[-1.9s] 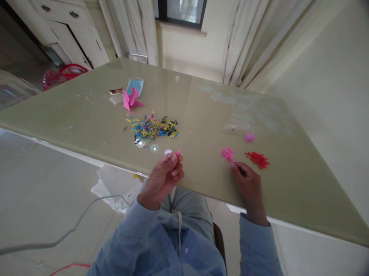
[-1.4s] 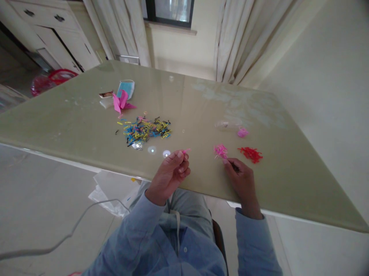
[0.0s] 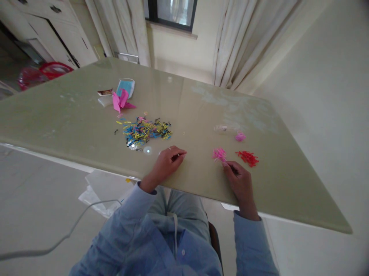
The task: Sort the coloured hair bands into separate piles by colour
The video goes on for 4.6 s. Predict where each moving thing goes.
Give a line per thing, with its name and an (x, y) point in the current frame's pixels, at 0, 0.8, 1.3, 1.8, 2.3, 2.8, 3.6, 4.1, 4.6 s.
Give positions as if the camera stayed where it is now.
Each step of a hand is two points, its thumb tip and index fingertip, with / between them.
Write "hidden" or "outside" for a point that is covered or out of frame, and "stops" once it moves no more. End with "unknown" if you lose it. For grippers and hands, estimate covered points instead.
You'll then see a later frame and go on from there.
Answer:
pink hair band: hidden hidden hidden (155, 128) (166, 127) (188, 139) (211, 160) (224, 157) hidden
right hand: (224, 164)/(223, 166) (160, 129)/(158, 130) (157, 127)/(157, 130) (154, 127)/(157, 130) (165, 126)/(166, 128) (190, 138)/(189, 141) (213, 160)/(210, 165) (225, 157)/(227, 157) (227, 165)/(226, 165)

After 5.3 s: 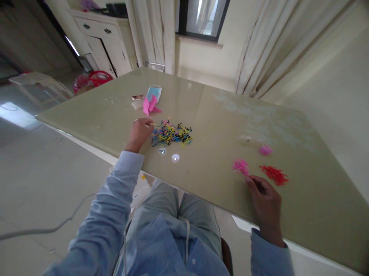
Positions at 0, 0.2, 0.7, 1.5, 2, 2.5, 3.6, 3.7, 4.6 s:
pink hair band: (147, 119) (147, 119) (147, 118) (194, 147) (233, 167) (239, 175) (230, 170) (230, 170) hidden
left hand: (150, 126)/(152, 122) (144, 121)/(145, 118) (145, 118)/(146, 119) (195, 146)/(191, 153) (238, 165)/(229, 169) (243, 171)/(234, 172) (220, 164)/(222, 162) (223, 169)/(224, 167) (213, 168)/(213, 171)

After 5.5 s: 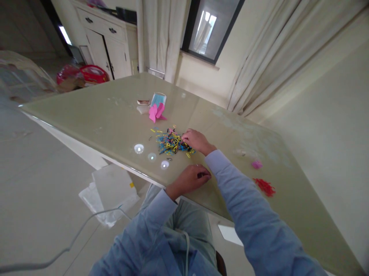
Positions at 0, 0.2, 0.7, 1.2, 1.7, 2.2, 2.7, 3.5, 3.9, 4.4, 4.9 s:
pink hair band: hidden hidden (186, 139) (202, 154) (234, 177) (250, 184) hidden hidden hidden hidden hidden
left hand: (209, 177)/(211, 179) (209, 177)/(211, 180) (210, 177)/(211, 179) (208, 175)/(207, 180) (209, 174)/(207, 175) (209, 173)/(206, 175) (209, 173)/(206, 175) (189, 158)/(187, 159) (160, 142)/(161, 141) (162, 143)/(162, 143) (162, 140)/(162, 140)
right hand: (184, 140)/(183, 143) (184, 140)/(184, 143) (187, 141)/(186, 142) (206, 153)/(205, 153) (239, 180)/(236, 178) (254, 185)/(253, 184) (251, 188)/(248, 187) stops

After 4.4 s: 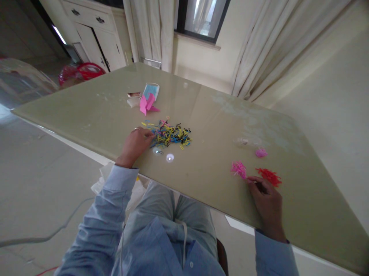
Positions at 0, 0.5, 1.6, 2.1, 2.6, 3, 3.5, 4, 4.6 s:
pink hair band: (155, 135) (152, 132) (207, 161) (226, 164) (237, 167) hidden hidden hidden hidden
left hand: (153, 136)/(154, 136) (151, 133)/(152, 133) (207, 159)/(205, 164) (229, 164)/(225, 163) (234, 169)/(237, 165) (205, 162)/(208, 162) (199, 162)/(202, 163) (199, 161)/(204, 161) (197, 160)/(200, 163)
right hand: (250, 181)/(248, 179) (249, 180)/(248, 180) (251, 181)/(248, 180) (252, 183)/(246, 179) (251, 182)/(246, 180) (251, 182)/(247, 180) (232, 169)/(230, 168) (178, 125)/(175, 125) (170, 123)/(171, 126)

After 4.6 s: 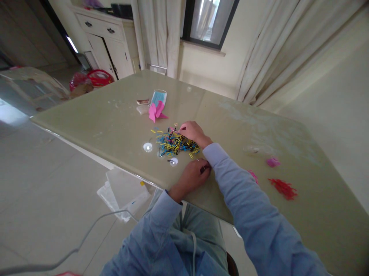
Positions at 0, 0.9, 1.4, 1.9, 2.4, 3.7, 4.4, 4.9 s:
pink hair band: (178, 130) (188, 129) (222, 163) (249, 186) (264, 188) hidden hidden hidden
left hand: (207, 169)/(210, 172) (208, 167)/(213, 167) (210, 168)/(210, 170) (211, 167)/(209, 166) (210, 170)/(208, 169) (175, 150)/(176, 147) (174, 132)/(174, 133) (174, 132)/(173, 132)
right hand: (179, 131)/(179, 133) (186, 128)/(188, 133) (227, 164)/(222, 164) (253, 189)/(245, 185) (271, 191)/(267, 187) (276, 200)/(269, 205) (269, 195)/(262, 199) (268, 195)/(262, 198)

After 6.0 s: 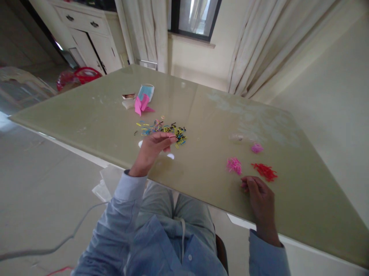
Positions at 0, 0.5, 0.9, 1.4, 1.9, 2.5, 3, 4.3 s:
pink hair band: (175, 137) (205, 162) (218, 167) (233, 167) (234, 164) hidden hidden hidden
left hand: (175, 138)/(175, 137) (202, 164)/(204, 161) (217, 170)/(214, 164) (233, 168)/(231, 167) (233, 166)/(236, 161) (195, 161)/(197, 161) (195, 166)/(199, 166) (195, 165)/(199, 168)
right hand: (247, 177)/(242, 181) (248, 178)/(241, 182) (247, 178)/(240, 182) (247, 178)/(240, 182) (246, 178)/(239, 182) (247, 177)/(241, 180) (188, 149)/(184, 149) (170, 133)/(170, 131)

